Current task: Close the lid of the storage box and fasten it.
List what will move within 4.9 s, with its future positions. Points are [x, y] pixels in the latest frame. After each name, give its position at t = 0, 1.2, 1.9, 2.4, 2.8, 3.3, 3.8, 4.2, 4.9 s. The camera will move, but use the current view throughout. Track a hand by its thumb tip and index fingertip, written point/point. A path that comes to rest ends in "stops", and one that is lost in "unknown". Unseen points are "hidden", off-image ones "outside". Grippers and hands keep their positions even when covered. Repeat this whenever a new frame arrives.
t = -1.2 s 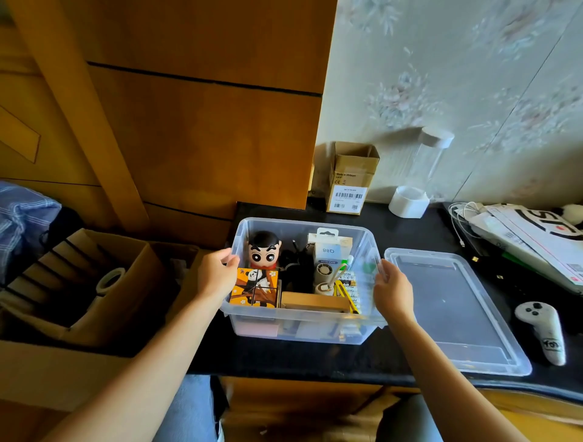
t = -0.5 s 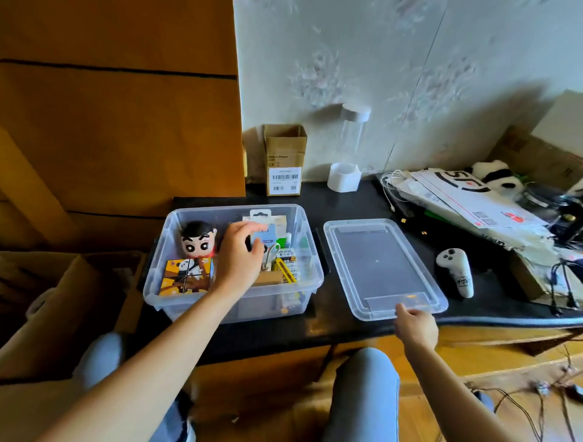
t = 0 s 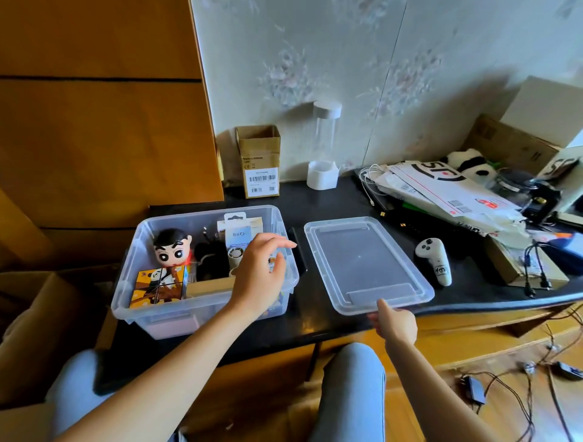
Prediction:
clear plastic storage box lid: [365, 262] [238, 203] [212, 251] [214, 252] [219, 257] [219, 258] [217, 255] stops
left hand: [276, 252]/[293, 245] [178, 236]/[191, 223] [119, 263]/[115, 267] [124, 264]/[120, 263] [152, 248]/[141, 225] [155, 238]/[142, 218] [135, 263]/[125, 269] [135, 261]/[124, 267] [119, 252]/[129, 257]
right hand: [380, 304]/[367, 317] [313, 209]/[330, 204] [284, 237]/[285, 226] [289, 244]/[289, 242] [264, 229]/[274, 208] [258, 224]/[270, 207] [279, 246]/[291, 258] [279, 245]/[298, 242] [278, 248]/[286, 237]

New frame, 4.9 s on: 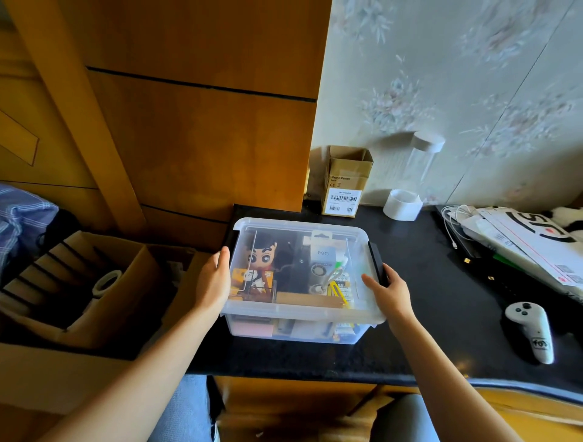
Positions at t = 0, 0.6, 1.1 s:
left hand: [223, 247]/[225, 252] [225, 244]/[223, 244] [208, 252]/[216, 254]
right hand: [364, 276]/[371, 266] [358, 267]/[373, 257] [392, 286]/[393, 279]

